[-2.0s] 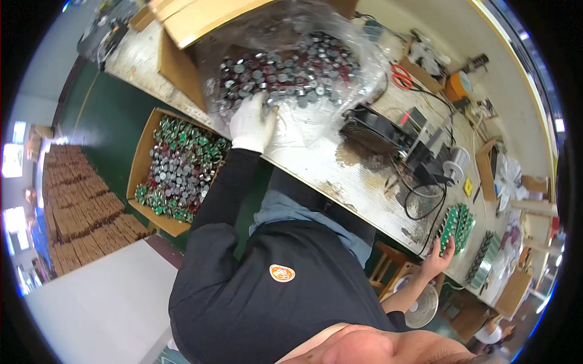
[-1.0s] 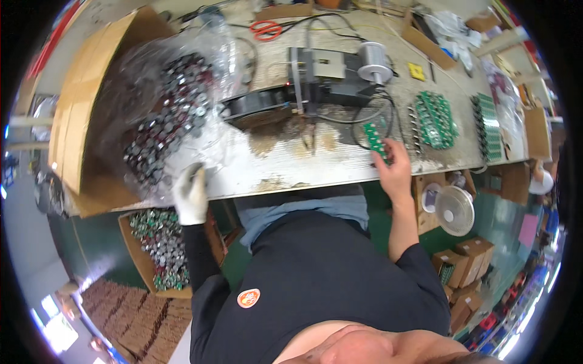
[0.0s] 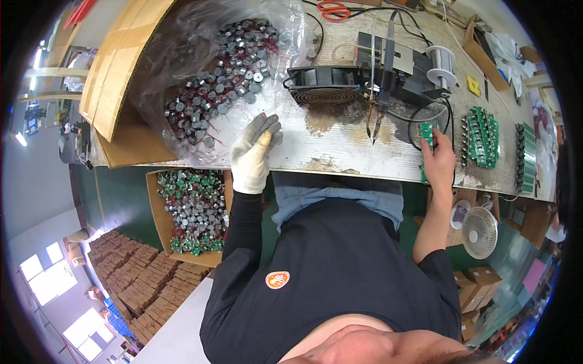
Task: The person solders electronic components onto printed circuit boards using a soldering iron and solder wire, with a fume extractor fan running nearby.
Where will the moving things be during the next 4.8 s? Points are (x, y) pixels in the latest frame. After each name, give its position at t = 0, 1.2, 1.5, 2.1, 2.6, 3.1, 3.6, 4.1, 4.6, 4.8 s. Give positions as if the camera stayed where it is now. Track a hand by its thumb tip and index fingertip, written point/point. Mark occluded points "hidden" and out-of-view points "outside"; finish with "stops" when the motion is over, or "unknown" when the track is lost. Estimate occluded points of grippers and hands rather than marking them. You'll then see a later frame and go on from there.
green circuit board strip: (426, 146) (369, 174) (369, 173) (370, 169) (367, 171) (368, 173) (369, 174) (374, 172) (377, 162) (377, 162)
left hand: (263, 128)/(263, 115) (357, 149)/(357, 153) (357, 146)/(358, 151) (357, 144)/(357, 147) (355, 146)/(356, 148) (357, 149)/(358, 152) (360, 152)/(360, 154) (344, 144)/(343, 140) (261, 96)/(245, 95) (257, 106)/(249, 109)
right hand: (426, 140)/(434, 128) (372, 173)/(378, 149) (372, 173)/(378, 146) (373, 168)/(378, 144) (372, 170)/(377, 148) (371, 172)/(377, 148) (371, 174)/(378, 151) (379, 165)/(384, 144) (377, 165)/(388, 136) (377, 165)/(388, 135)

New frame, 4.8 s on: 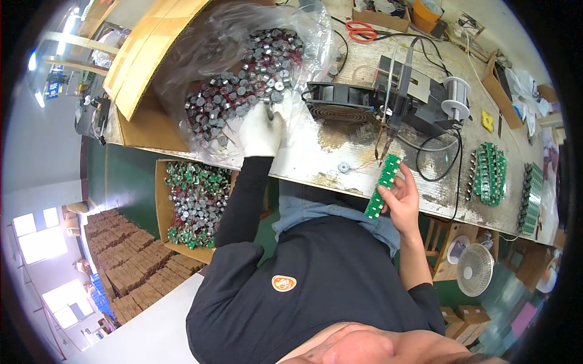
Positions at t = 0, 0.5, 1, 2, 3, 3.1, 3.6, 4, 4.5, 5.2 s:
round metal component with wires: (270, 113) hidden hidden hidden hidden hidden hidden hidden (344, 136) (344, 136)
left hand: (276, 114)/(267, 116) (280, 135)/(276, 132) (337, 163)/(339, 161) (363, 172)/(362, 176) (362, 172)/(362, 175) (362, 172)/(362, 175) (365, 170)/(364, 175) (363, 171)/(363, 176) (315, 146)/(306, 128) (291, 116)/(279, 116)

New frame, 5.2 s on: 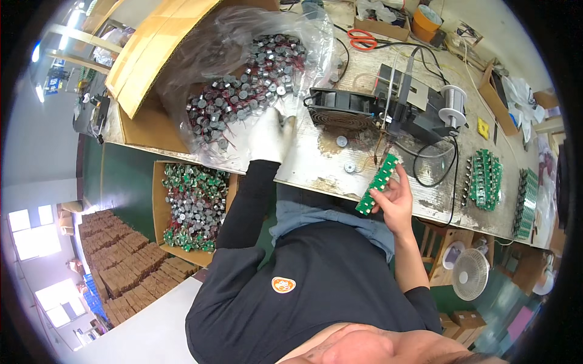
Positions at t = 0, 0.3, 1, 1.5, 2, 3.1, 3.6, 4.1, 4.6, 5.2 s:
round metal component with wires: (281, 119) (277, 122) hidden hidden hidden (357, 162) stops
left hand: (290, 121)/(278, 121) (285, 128)/(274, 121) (286, 143)/(279, 134) (349, 177)/(348, 174) (362, 179)/(362, 181) (360, 179)/(360, 180) (364, 175)/(361, 180) (360, 175)/(359, 176) (278, 125)/(273, 120) (265, 121)/(255, 117)
right hand: (374, 191)/(394, 163) (374, 191)/(394, 163) (372, 196)/(394, 163) (370, 197)/(391, 164) (370, 203)/(390, 167) (368, 201)/(390, 164) (369, 201)/(391, 164) (368, 202)/(390, 165) (375, 196)/(394, 166) (375, 193)/(394, 163)

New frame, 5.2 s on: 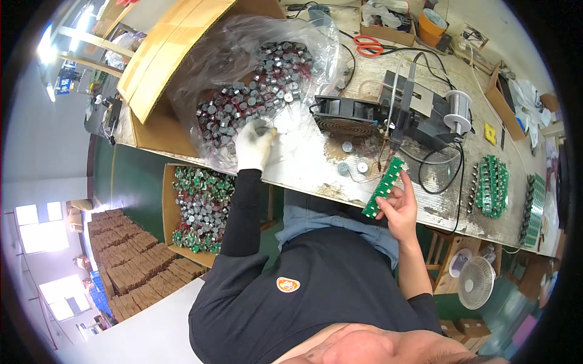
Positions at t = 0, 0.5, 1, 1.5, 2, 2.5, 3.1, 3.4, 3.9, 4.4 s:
round metal component with wires: hidden hidden (284, 119) (287, 144) (299, 153) (311, 162) hidden hidden hidden hidden
left hand: (272, 128)/(263, 124) (270, 106)/(271, 103) (276, 114)/(280, 114) (277, 139)/(281, 137) (314, 163)/(319, 156) (309, 156)/(312, 136) (348, 184)/(347, 182) (362, 189)/(361, 187) (365, 185)/(364, 184) (365, 196)/(369, 181)

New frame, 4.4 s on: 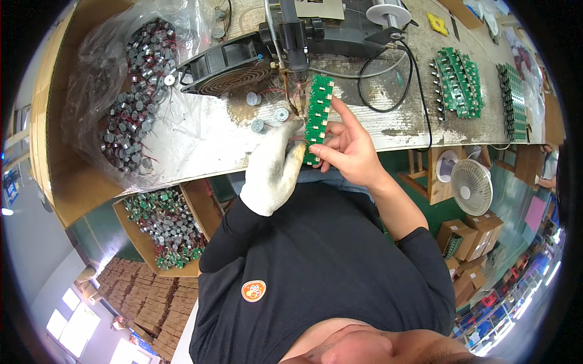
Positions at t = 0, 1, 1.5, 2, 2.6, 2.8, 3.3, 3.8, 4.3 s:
left hand: (299, 147)/(296, 127) (260, 137)/(257, 126) (291, 144)/(291, 134) (292, 136)/(291, 135) (292, 135)/(290, 133) (289, 137)/(288, 137) (288, 134)/(288, 132) (288, 132)/(287, 133) (292, 137)/(286, 133)

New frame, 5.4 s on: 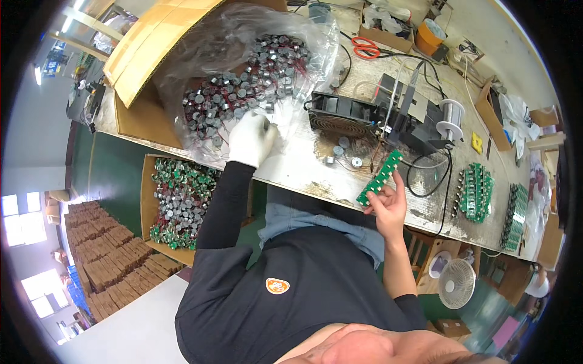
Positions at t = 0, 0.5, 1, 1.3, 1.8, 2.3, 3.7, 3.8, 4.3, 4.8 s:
round metal component with wires: (266, 126) (287, 144) (268, 116) stops
left hand: (272, 128)/(264, 131) (312, 168)/(310, 161) (338, 183)/(343, 177) (341, 182)/(347, 178) (351, 185)/(351, 181) (354, 183)/(353, 184) stops

